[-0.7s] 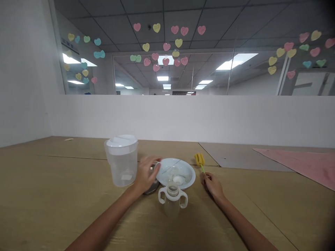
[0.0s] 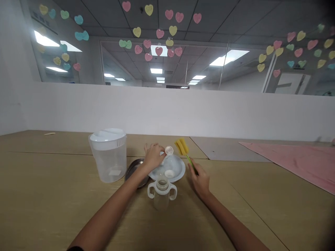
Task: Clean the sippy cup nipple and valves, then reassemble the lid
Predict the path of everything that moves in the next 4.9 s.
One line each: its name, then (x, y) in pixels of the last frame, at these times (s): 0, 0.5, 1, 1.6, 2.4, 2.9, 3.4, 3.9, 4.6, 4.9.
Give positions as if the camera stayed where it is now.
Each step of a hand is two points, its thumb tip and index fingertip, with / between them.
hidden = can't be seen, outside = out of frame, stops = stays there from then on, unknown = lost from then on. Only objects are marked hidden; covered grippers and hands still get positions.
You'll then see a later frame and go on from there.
yellow sponge brush with green handle: (186, 153) (179, 156) (175, 157) (176, 158) (176, 159) (175, 159) (175, 159) (176, 159) (182, 159) (181, 159)
small white valve with weighted straw: (169, 151) (166, 151) (164, 152) (163, 150) (133, 173) (137, 177) (139, 178) stops
clear dome cap: (166, 166) (166, 166) (166, 166) (166, 166) (166, 166) (166, 166) (163, 158) (160, 152) (167, 152) (167, 152)
left hand: (166, 153)/(166, 154) (164, 151)/(163, 157) (161, 146)/(162, 149) (160, 145)/(162, 146) (140, 156)/(140, 157) (148, 161)/(147, 161) (166, 174)/(160, 174) (163, 157)/(164, 150) (170, 156)/(174, 145) (171, 156)/(175, 144)
right hand: (190, 166)/(189, 159) (186, 167)/(184, 160) (185, 169)/(182, 162) (185, 170)/(183, 168) stops

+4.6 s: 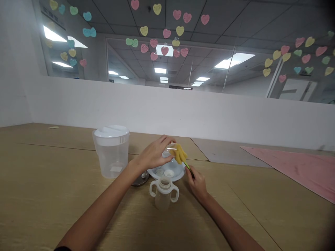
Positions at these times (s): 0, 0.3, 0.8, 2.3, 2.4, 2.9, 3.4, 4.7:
yellow sponge brush with green handle: (183, 159) (183, 159) (181, 161) (185, 167) (186, 167) (189, 169) (189, 168) (184, 172)
clear dome cap: (170, 151) (170, 151) (173, 156) (179, 164) (179, 163) (183, 165) (183, 164) (177, 170)
left hand: (172, 155)/(176, 144) (173, 156)/(177, 144) (175, 163)/(181, 150) (180, 172)/(187, 162) (179, 171)/(187, 161) (187, 177)/(193, 163) (193, 180)/(189, 160) (188, 180)/(181, 174)
right hand: (187, 170)/(184, 168) (187, 170)/(184, 168) (186, 171)/(184, 169) (191, 171)/(191, 178) stops

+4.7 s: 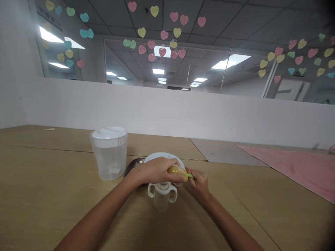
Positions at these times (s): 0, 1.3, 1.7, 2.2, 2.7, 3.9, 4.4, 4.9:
yellow sponge brush with green handle: (182, 173) (181, 162) (177, 160) (174, 163) (173, 163) (175, 159) (178, 159) (175, 158)
clear dome cap: (175, 171) (174, 157) (169, 155) (164, 158) (163, 158) (165, 153) (169, 150) (162, 149)
left hand: (186, 180)/(179, 174) (178, 165)/(183, 152) (173, 165)/(178, 147) (166, 167)/(177, 156) (164, 168)/(174, 155) (171, 160)/(176, 143) (175, 148)/(180, 145) (171, 157)/(177, 137)

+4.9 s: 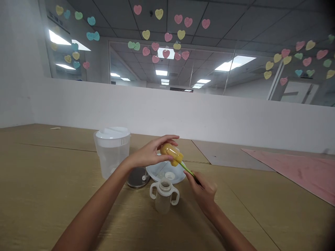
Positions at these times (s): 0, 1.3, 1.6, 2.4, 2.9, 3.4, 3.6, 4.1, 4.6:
yellow sponge brush with green handle: (177, 159) (175, 162) (176, 161) (179, 159) (180, 159) (170, 166) (175, 162) (178, 159) (184, 156)
clear silicone nipple: (162, 175) (162, 175) (162, 175) (162, 166) (162, 153) (166, 149) (165, 152) (164, 148) (169, 149)

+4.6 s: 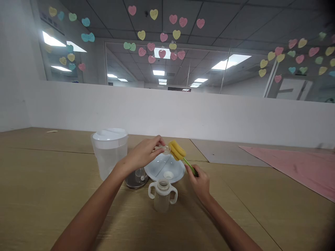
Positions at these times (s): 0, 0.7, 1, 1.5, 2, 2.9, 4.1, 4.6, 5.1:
yellow sponge brush with green handle: (182, 155) (175, 160) (174, 161) (175, 160) (174, 161) (175, 160) (173, 162) (171, 164) (171, 164)
clear silicone nipple: (165, 149) (133, 172) (134, 180) stops
white lid collar ring: (168, 175) (168, 175) (168, 175) (168, 175) (168, 175) (168, 175) (127, 170) (129, 169) (131, 169)
left hand: (164, 148)/(164, 148) (133, 170)/(136, 167) (134, 172)/(137, 169) (141, 171)/(142, 171) unknown
right hand: (187, 166)/(188, 171) (184, 170)/(186, 175) (184, 170)/(186, 175) (184, 171)/(186, 174) (184, 171)/(186, 175) (184, 170)/(187, 175) (182, 172)/(185, 177) (179, 174)/(182, 180) (179, 174)/(182, 179)

